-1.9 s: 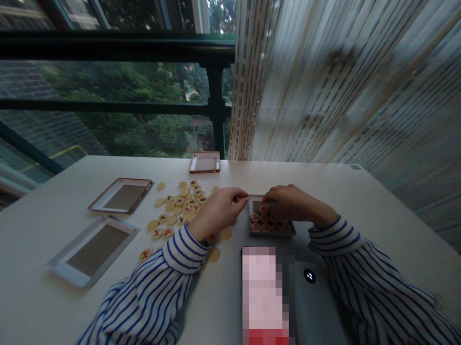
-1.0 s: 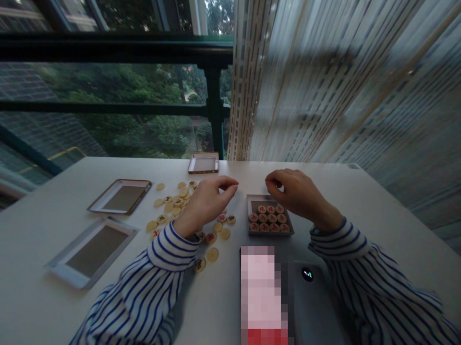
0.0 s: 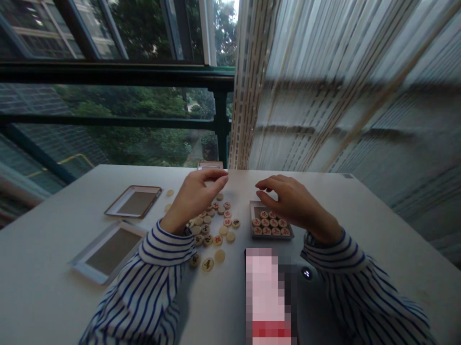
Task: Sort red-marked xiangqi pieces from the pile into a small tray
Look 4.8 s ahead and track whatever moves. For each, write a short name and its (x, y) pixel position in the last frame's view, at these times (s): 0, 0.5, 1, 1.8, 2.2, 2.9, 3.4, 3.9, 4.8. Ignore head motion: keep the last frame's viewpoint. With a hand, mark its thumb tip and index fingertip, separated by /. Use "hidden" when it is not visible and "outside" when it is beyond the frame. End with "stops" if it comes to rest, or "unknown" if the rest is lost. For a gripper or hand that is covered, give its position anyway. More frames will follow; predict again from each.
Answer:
round wooden xiangqi piece with red character: (227, 215) (227, 215) (227, 215) (227, 215) (227, 213) (227, 212) (228, 213) (228, 208) (235, 199)
left hand: (229, 177)/(229, 176) (229, 184)/(229, 181) (222, 197)/(226, 196) (224, 214)/(231, 210) (224, 215)/(231, 212) (226, 215)/(230, 213) (225, 214)/(229, 213) (227, 210)/(231, 208) (235, 202)/(237, 196)
right hand: (260, 192)/(256, 188) (257, 196)/(252, 193) (256, 198)/(250, 195) (251, 207)/(246, 204) (251, 207)/(246, 203) (250, 208)/(245, 204) (250, 208)/(246, 204) (252, 206)/(248, 202) (254, 201)/(251, 198)

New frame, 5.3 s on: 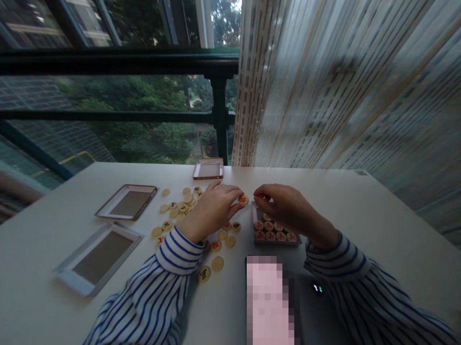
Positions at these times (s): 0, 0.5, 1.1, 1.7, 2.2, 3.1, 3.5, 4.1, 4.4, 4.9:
round wooden xiangqi piece with red character: (243, 200) (248, 199) (251, 197) (251, 200) (248, 195) (252, 195) (251, 198) (251, 196) (252, 197) (255, 200)
left hand: (244, 204)/(245, 196) (250, 205)/(248, 196) (252, 202)/(251, 194) (251, 197)/(251, 195) (247, 192)/(245, 190) (250, 193)/(249, 191) (251, 194)/(249, 193) (251, 194)/(250, 192) (251, 196)/(250, 194) (249, 197)/(249, 195)
right hand: (258, 198)/(256, 199) (255, 198)/(253, 199) (256, 198)/(252, 198) (256, 198)/(249, 199) (256, 197)/(249, 194) (257, 194)/(250, 190) (258, 195)/(248, 193) (254, 202)/(248, 193) (254, 203)/(249, 194) (257, 204)/(253, 197)

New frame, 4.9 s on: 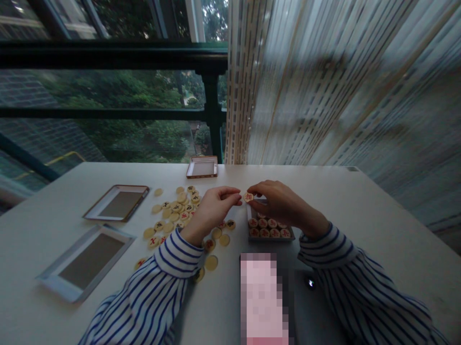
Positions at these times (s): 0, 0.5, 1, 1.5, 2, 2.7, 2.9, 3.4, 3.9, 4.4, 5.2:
round wooden xiangqi piece with red character: (249, 197) (254, 205) (253, 209) (252, 211) (252, 211) (252, 213) (252, 213) (252, 213) (252, 213) hidden hidden
left hand: (242, 195)/(243, 193) (238, 198)/(239, 193) (232, 198)/(233, 193) (232, 199)/(233, 194) (233, 200)/(234, 195) (233, 201)/(234, 196) (233, 201)/(234, 197) (234, 202)/(234, 198) (234, 203)/(235, 199) (233, 203)/(234, 200) (223, 212)/(226, 209)
right hand: (251, 201)/(247, 195) (256, 207)/(257, 206) (253, 209)/(256, 210) (253, 211)/(257, 213) (252, 211)/(256, 214) (255, 212)/(258, 215) (256, 212)/(258, 215) (255, 211)/(258, 215) (255, 212)/(258, 215) (251, 212)/(252, 211) (250, 206)/(249, 205)

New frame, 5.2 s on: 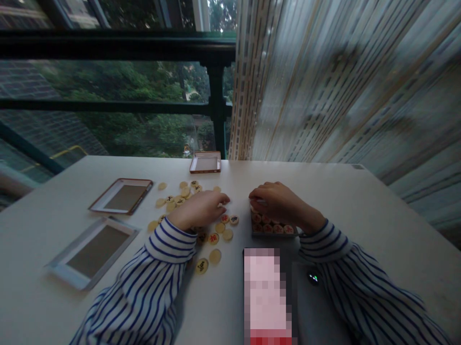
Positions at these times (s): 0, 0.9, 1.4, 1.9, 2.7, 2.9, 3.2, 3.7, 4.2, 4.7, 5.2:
round wooden xiangqi piece with red character: (225, 218) hidden hidden hidden hidden hidden (234, 194) (235, 192) (240, 190) (243, 191) (245, 191)
left hand: (227, 207)/(229, 204) (226, 218)/(227, 217) (227, 217)/(225, 220) (227, 217)/(225, 219) (231, 202)/(234, 195) (232, 198)/(235, 192) (235, 195)/(236, 191) (237, 194)/(239, 188) (243, 193)/(245, 181) (246, 194)/(248, 183) (242, 185)/(244, 185)
right hand: (254, 201)/(252, 201) (252, 205)/(250, 203) (252, 205)/(250, 202) (252, 205)/(249, 202) (253, 202)/(251, 201) (254, 201)/(253, 201) (254, 199)/(254, 201) (253, 194)/(250, 194) (249, 190)/(247, 191) stops

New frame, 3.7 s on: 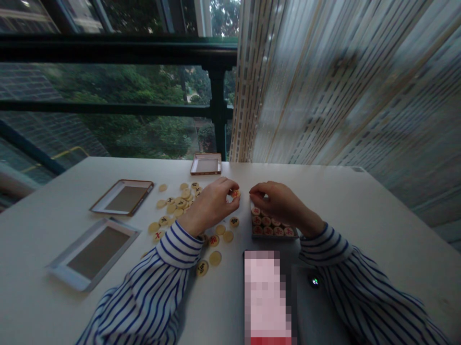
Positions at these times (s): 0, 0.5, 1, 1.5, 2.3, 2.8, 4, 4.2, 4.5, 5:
round wooden xiangqi piece with red character: (236, 194) (241, 192) (244, 193) (245, 193) (244, 190) (245, 189) (245, 194) (245, 194) (245, 191) (245, 190)
left hand: (238, 196)/(240, 190) (243, 195)/(245, 183) (247, 196)/(248, 185) (242, 187)/(245, 187) (243, 187)/(244, 186) stops
right hand: (253, 196)/(251, 196) (250, 192)/(248, 193) (247, 192)/(248, 191) (249, 193)/(246, 190) (249, 190)/(247, 187) (248, 193)/(246, 187) (250, 194)/(243, 192) (249, 194)/(244, 190) (250, 191)/(246, 186) (249, 192)/(246, 187)

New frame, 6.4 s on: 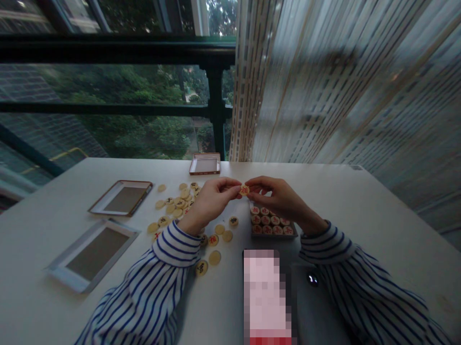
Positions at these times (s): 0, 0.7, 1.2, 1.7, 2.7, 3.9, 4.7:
round wooden xiangqi piece with red character: (244, 191) (247, 192) (250, 192) (256, 196) (257, 201) stops
left hand: (245, 188)/(244, 187) (247, 190)/(248, 189) (245, 190)/(246, 190) (244, 193)/(245, 194) (245, 195)/(246, 198) stops
right hand: (247, 194)/(244, 187) (249, 196)/(244, 191) (252, 196)/(248, 190) (257, 200)/(256, 196) (259, 203)/(260, 201) (260, 203)/(261, 203) (256, 202)/(259, 203)

